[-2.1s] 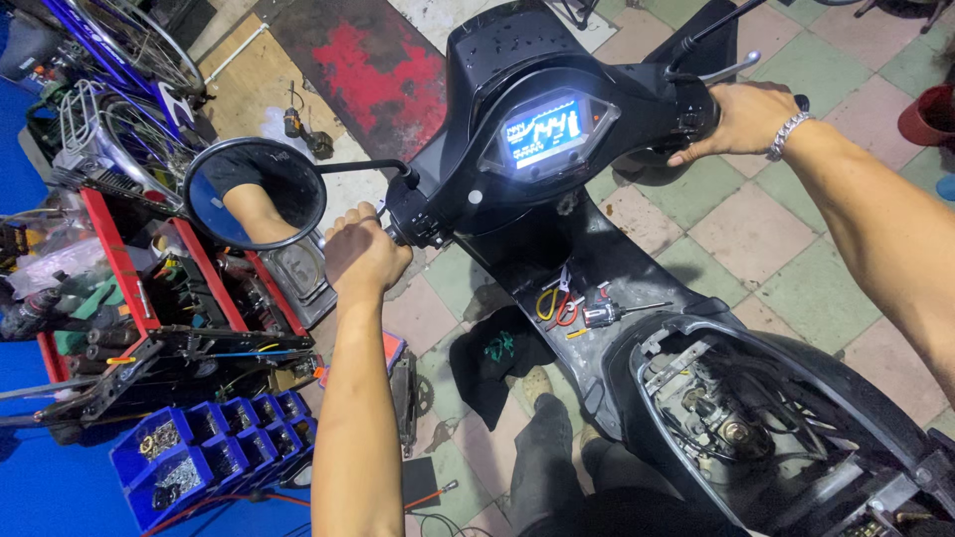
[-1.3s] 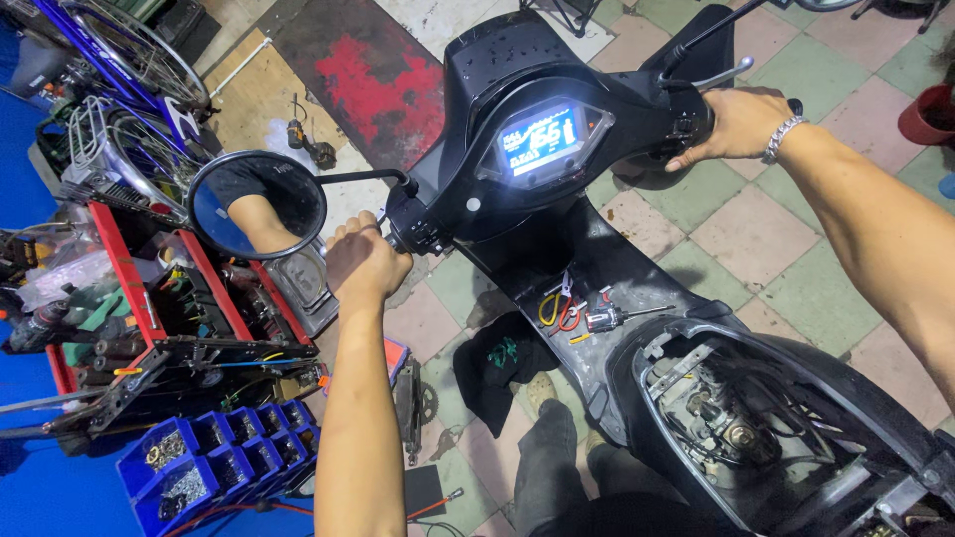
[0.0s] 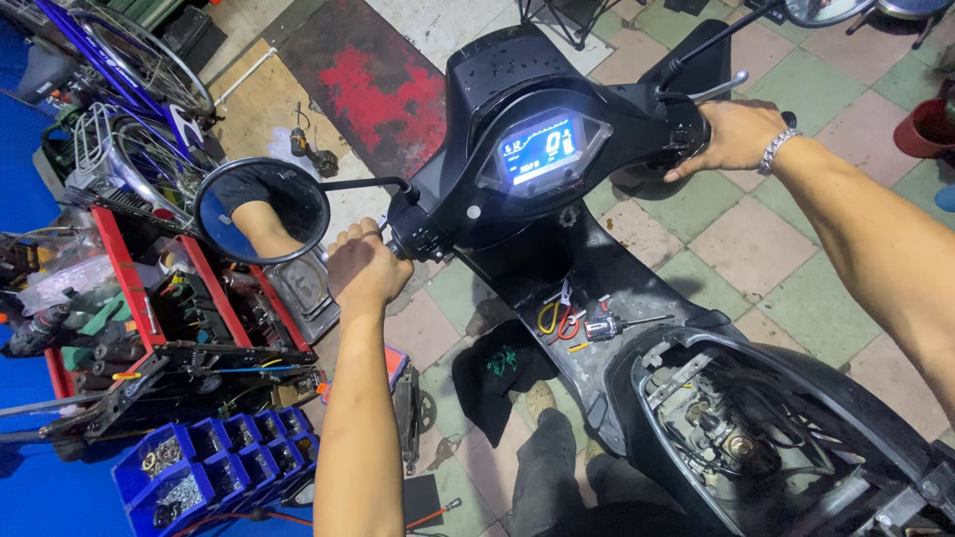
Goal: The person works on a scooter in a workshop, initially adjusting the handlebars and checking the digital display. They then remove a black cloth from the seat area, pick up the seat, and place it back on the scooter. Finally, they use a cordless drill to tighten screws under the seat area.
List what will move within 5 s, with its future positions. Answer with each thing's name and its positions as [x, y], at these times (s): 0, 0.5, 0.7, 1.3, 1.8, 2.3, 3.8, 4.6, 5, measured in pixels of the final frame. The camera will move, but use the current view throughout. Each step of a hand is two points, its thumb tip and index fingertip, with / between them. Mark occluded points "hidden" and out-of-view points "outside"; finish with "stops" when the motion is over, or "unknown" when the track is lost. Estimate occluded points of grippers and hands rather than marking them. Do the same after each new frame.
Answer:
black scooter: [597, 288] [599, 286] [597, 288] [597, 287] [597, 286] [598, 287] [578, 282] stops
left hand: [403, 261]/[372, 234] [404, 260]/[372, 233] [403, 260]/[372, 234] [401, 261]/[372, 233] [401, 260]/[372, 233] [396, 258]/[372, 224] [408, 257]/[371, 212] stops
right hand: [673, 187]/[685, 128] [673, 184]/[691, 122] [676, 188]/[686, 126] [694, 104]/[706, 129] stops

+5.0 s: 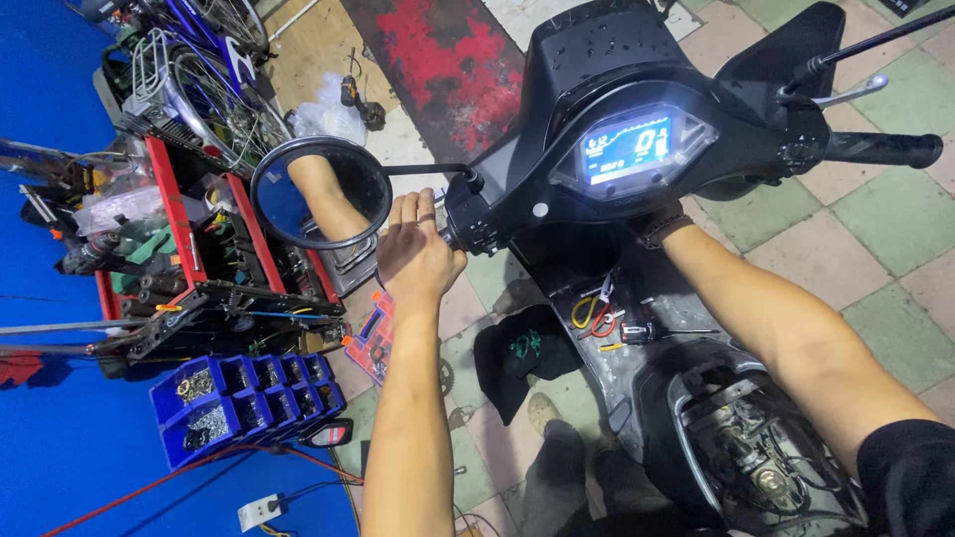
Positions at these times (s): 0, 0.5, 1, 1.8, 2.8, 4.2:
black scooter: [631, 292] [633, 292] [627, 290] [626, 287] [629, 295] [680, 320]
left hand: [453, 240]/[428, 192] [454, 239]/[426, 191] [464, 267]/[430, 220] [466, 270]/[431, 226] [468, 280]/[434, 231] [609, 454]/[610, 445]

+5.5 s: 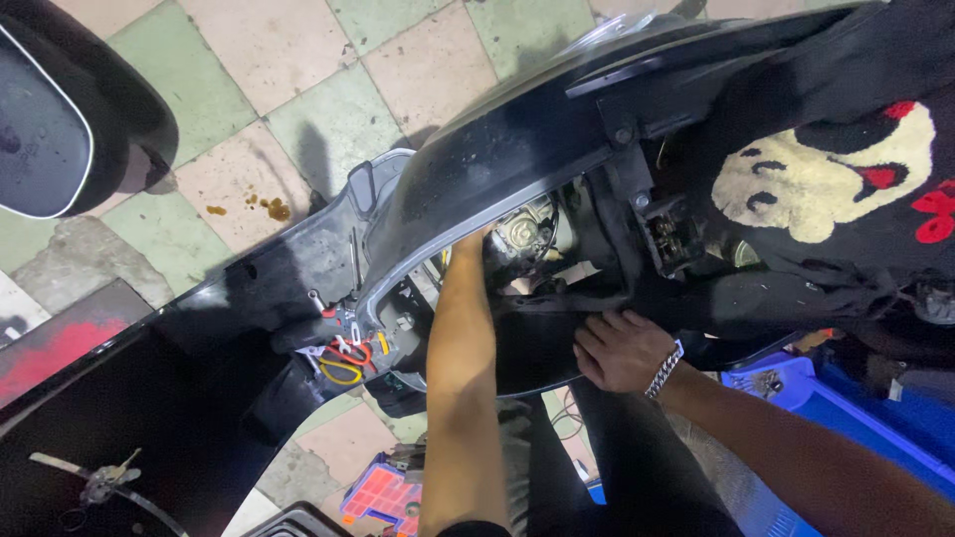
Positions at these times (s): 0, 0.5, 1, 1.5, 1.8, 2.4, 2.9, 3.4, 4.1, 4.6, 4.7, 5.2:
black scooter: [313, 306] [311, 304] [252, 407] [238, 400] [255, 380] [269, 361] [280, 346] [299, 335] stops
black shirt with cartoon print: [851, 172] [851, 172] [851, 172] [851, 172] [851, 172] [851, 172] [851, 172] [851, 172] [851, 172] [751, 150] [741, 149] [772, 191]
left hand: [497, 181]/[486, 171] [503, 183]/[497, 176] [387, 338]/[394, 365] [419, 426]/[413, 417] [399, 426]/[393, 419] [405, 427]/[400, 422] [406, 430]/[401, 424] [403, 412]/[408, 403] [525, 275]/[509, 259] [691, 124]/[623, 90] [685, 125]/[639, 101] [799, 227]/[746, 206]
right hand: [580, 352]/[584, 335] [581, 349]/[586, 334] [502, 399]/[482, 379] outside outside outside outside outside [735, 435]/[612, 412] [908, 158]/[867, 161] [863, 163]/[849, 158] [830, 305]/[791, 257]

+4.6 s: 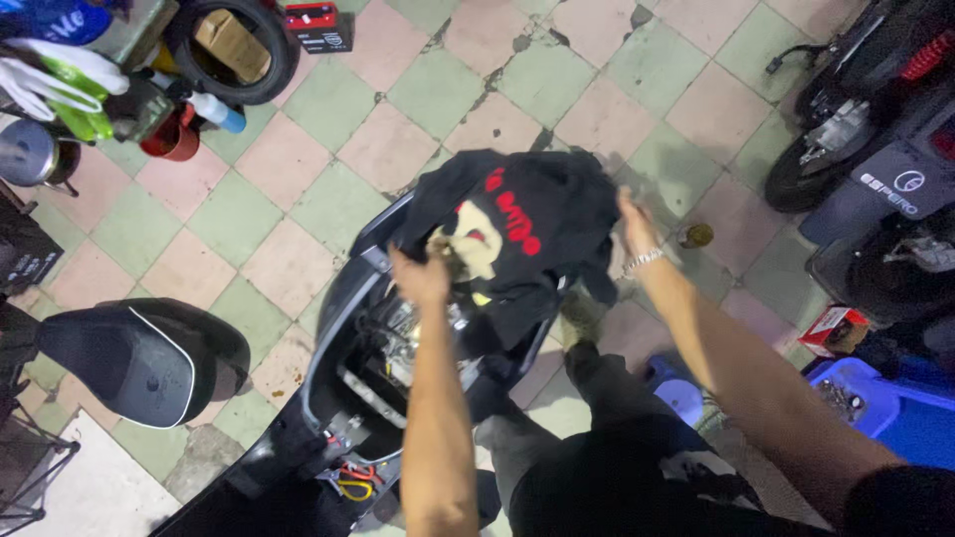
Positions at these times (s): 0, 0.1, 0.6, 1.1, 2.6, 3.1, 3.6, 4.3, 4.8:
black shirt with cartoon print: [510, 231] [501, 235] [517, 253] [573, 264] [691, 245] [602, 220] [602, 220] hidden hidden
left hand: [435, 240]/[393, 240] [426, 244]/[402, 242] [446, 278]/[435, 276] [602, 287]/[625, 271] [771, 229]/[709, 206] [604, 350]/[593, 350] [541, 522]/[539, 511] outside outside
right hand: [622, 190]/[626, 196] [594, 205]/[606, 201] [615, 304]/[588, 281] [628, 271]/[618, 253] [840, 339]/[796, 332] [676, 284]/[656, 290] [547, 427]/[536, 423] outside outside/[449, 534]

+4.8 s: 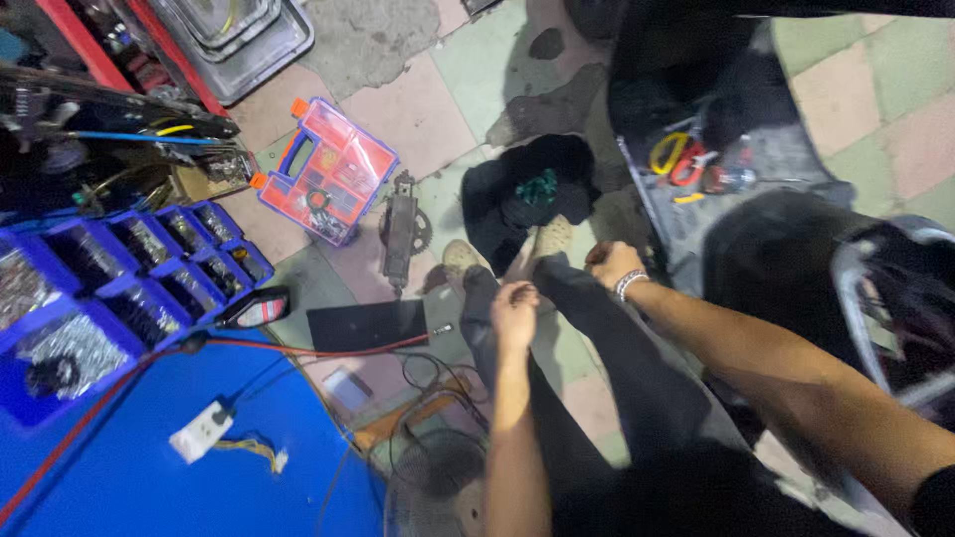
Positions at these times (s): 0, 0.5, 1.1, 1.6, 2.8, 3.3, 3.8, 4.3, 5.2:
black rag: [525, 194] [525, 190] [474, 146] [386, 6] stops
left hand: [531, 290]/[531, 286] [527, 268]/[520, 264] [537, 259]/[531, 254] [501, 321]/[501, 315] outside outside outside outside outside
right hand: [590, 267]/[591, 260] [528, 201]/[566, 173] [468, 149]/[472, 122] [498, 257]/[508, 243] outside outside outside outside outside

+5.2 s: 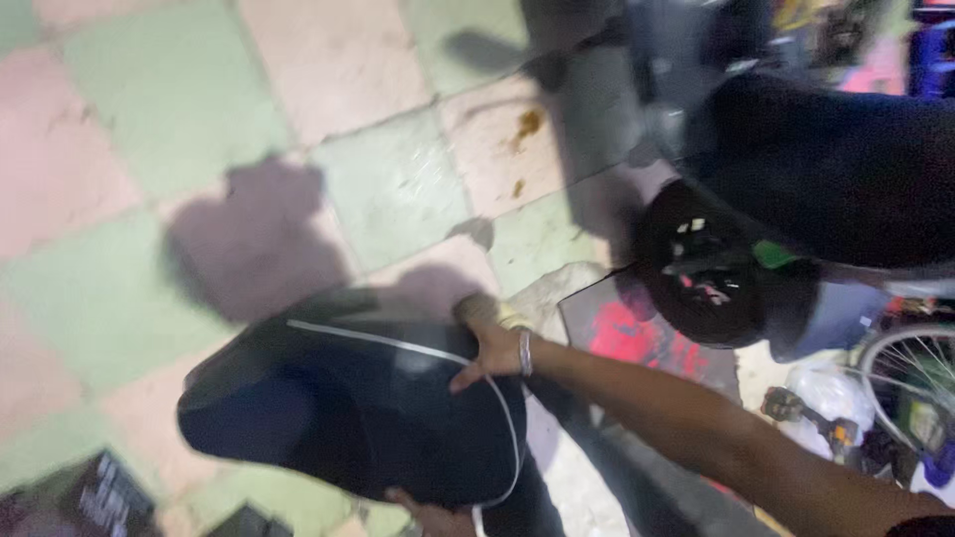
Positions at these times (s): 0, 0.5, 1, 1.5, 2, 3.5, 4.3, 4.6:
black rag: [800, 225] [800, 225] [800, 225] [800, 225] [765, 210] [672, 479] [515, 172] [515, 172]
black scooter seat with white trim: [355, 406] [340, 360] [312, 357] stops
left hand: [387, 486]/[410, 463] [353, 472]/[346, 466] [589, 417]/[581, 405] [781, 313]/[782, 309] [775, 256]/[779, 242] outside/[725, 504] [505, 244]/[490, 250] [439, 206]/[440, 200]
right hand: [454, 390]/[456, 321] [480, 457]/[484, 414] [664, 456]/[646, 432] [764, 344]/[756, 337] [762, 315]/[747, 307] [616, 513]/[608, 497] [638, 445]/[631, 423] [628, 385]/[614, 356]

